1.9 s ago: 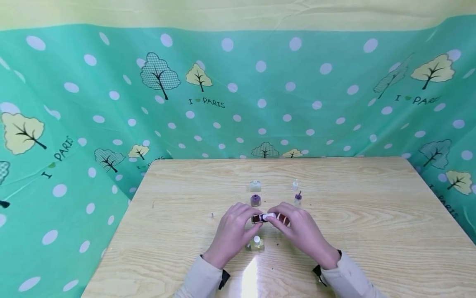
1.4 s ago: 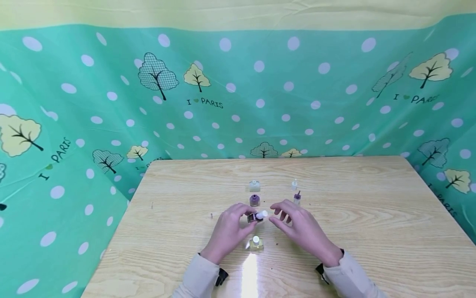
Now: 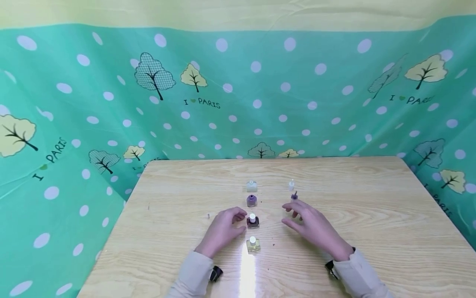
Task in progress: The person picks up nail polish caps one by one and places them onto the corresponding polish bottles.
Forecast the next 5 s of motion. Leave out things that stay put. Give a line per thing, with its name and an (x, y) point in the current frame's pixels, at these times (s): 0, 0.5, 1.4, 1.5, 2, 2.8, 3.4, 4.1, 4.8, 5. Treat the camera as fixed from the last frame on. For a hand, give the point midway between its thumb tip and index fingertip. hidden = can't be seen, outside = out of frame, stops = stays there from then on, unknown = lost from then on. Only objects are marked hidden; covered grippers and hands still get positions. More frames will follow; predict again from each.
white cap with purple brush: (295, 197) (295, 197) (294, 199) (294, 199) (293, 199) (292, 195) (283, 192) (275, 195) (271, 197) (270, 198)
left hand: (244, 224) (242, 217) (244, 205) (245, 204) (248, 204) (247, 206) (244, 199) (245, 199) (247, 202) (247, 202)
right hand: (281, 217) (292, 214) (294, 203) (292, 204) (290, 205) (289, 201) (281, 199) (275, 199) (270, 201) (269, 201)

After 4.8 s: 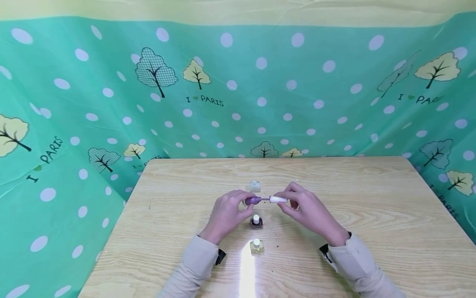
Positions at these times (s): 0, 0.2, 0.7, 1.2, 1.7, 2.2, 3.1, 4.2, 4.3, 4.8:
white cap with purple brush: (277, 199) (276, 200) (273, 202) (272, 203) (273, 204) (270, 204) stops

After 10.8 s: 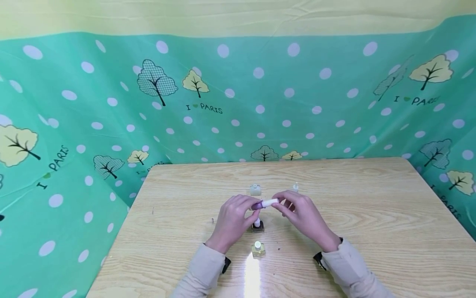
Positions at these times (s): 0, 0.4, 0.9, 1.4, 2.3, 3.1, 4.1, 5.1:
white cap with purple brush: (269, 202) (269, 201) (267, 200) (264, 200) (258, 200) stops
left hand: (258, 208) (257, 207) (256, 205) (255, 206) (254, 209) (247, 208) (247, 193) (254, 191)
right hand: (270, 204) (269, 203) (272, 202) (276, 204) (282, 208) (294, 203) (296, 190) (293, 191)

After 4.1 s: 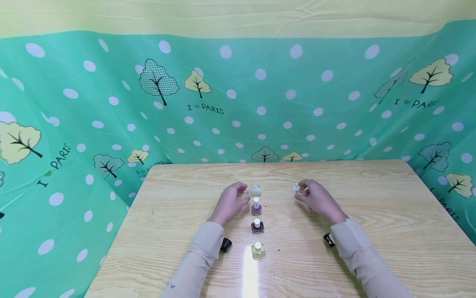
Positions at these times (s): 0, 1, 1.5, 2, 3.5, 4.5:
clear nail polish bottle: (256, 190) (255, 190) (251, 191) (247, 190) (251, 199) (254, 201)
white cap with clear brush: (296, 189) (296, 188) (296, 187) (296, 186) (282, 195) (274, 199)
left hand: (246, 193) (253, 192) (248, 193) (245, 192) (251, 201) (254, 204)
right hand: (295, 192) (292, 192) (292, 192) (292, 190) (278, 198) (270, 202)

